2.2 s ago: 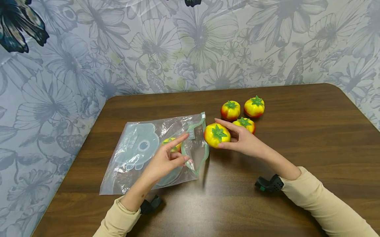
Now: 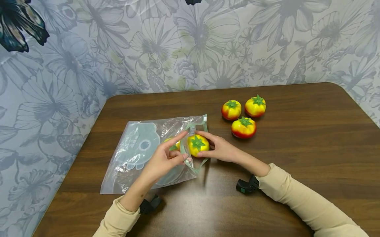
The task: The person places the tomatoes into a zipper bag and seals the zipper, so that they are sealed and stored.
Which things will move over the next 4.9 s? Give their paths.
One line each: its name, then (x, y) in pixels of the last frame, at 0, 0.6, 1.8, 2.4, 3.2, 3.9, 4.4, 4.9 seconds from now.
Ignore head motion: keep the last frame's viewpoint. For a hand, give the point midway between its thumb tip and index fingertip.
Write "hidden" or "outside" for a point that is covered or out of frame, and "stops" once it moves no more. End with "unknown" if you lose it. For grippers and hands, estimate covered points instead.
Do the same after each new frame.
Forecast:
yellow-red tomato: (198, 145) (197, 144) (195, 145) (193, 145) (187, 149) (185, 151) (182, 154) (181, 157)
right hand: (196, 142) (195, 141) (202, 144) (201, 145) (195, 148) (195, 150) (192, 153) (192, 154)

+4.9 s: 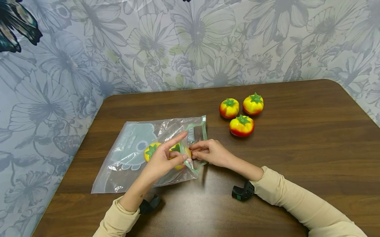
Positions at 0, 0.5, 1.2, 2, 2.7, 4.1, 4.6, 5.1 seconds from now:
yellow-red tomato: (242, 126) (242, 126) (242, 126) (242, 126) (241, 128) (240, 127) (237, 128) (230, 132)
right hand: (190, 153) (190, 155) (222, 133) (255, 114) (248, 121) (244, 124) (242, 125) (235, 129)

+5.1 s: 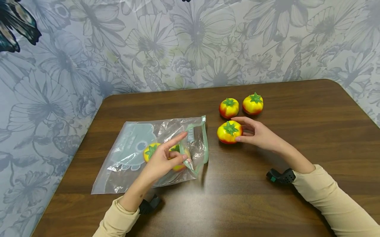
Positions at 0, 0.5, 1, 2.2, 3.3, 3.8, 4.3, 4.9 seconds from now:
yellow-red tomato: (230, 132) (213, 136) (203, 138) (200, 142) (196, 137) (193, 136) (192, 136) (188, 136)
right hand: (234, 129) (217, 134) (205, 136) (208, 139) (202, 134) (200, 134) (201, 135) (196, 134)

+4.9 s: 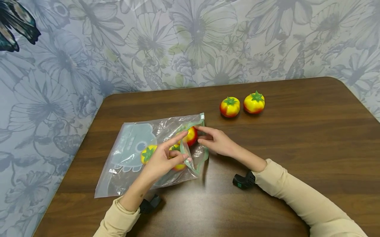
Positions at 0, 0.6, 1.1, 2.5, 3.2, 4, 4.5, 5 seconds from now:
yellow-red tomato: (188, 136) (176, 138) (168, 140) (163, 143) stops
right hand: (196, 135) (188, 139) (184, 144) (183, 144) (201, 139) (255, 97) (260, 100) (258, 101)

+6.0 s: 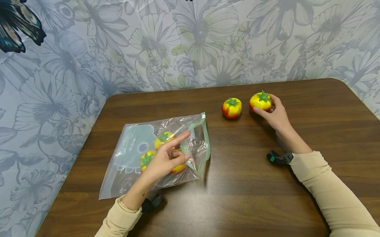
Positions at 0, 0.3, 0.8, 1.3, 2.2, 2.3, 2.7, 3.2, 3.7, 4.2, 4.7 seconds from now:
yellow-red tomato: (260, 103) (262, 100) (249, 103) (235, 113) (219, 133) (216, 135) (211, 141) (209, 143) (205, 143) stops
right hand: (264, 100) (266, 97) (252, 102) (237, 112) (221, 132) (219, 135) (213, 141) (211, 142) (213, 140) (214, 140) (211, 142)

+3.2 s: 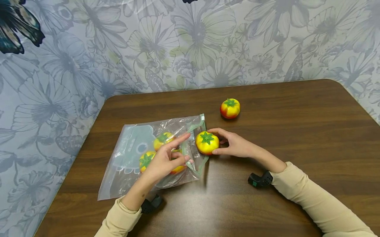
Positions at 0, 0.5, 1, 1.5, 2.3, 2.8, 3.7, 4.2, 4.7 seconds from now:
yellow-red tomato: (207, 143) (203, 143) (203, 144) (200, 144) (192, 144) (185, 146) (174, 147) stops
right hand: (210, 142) (211, 140) (212, 140) (209, 142) (199, 142) (194, 144) (190, 149) (190, 148) (196, 140)

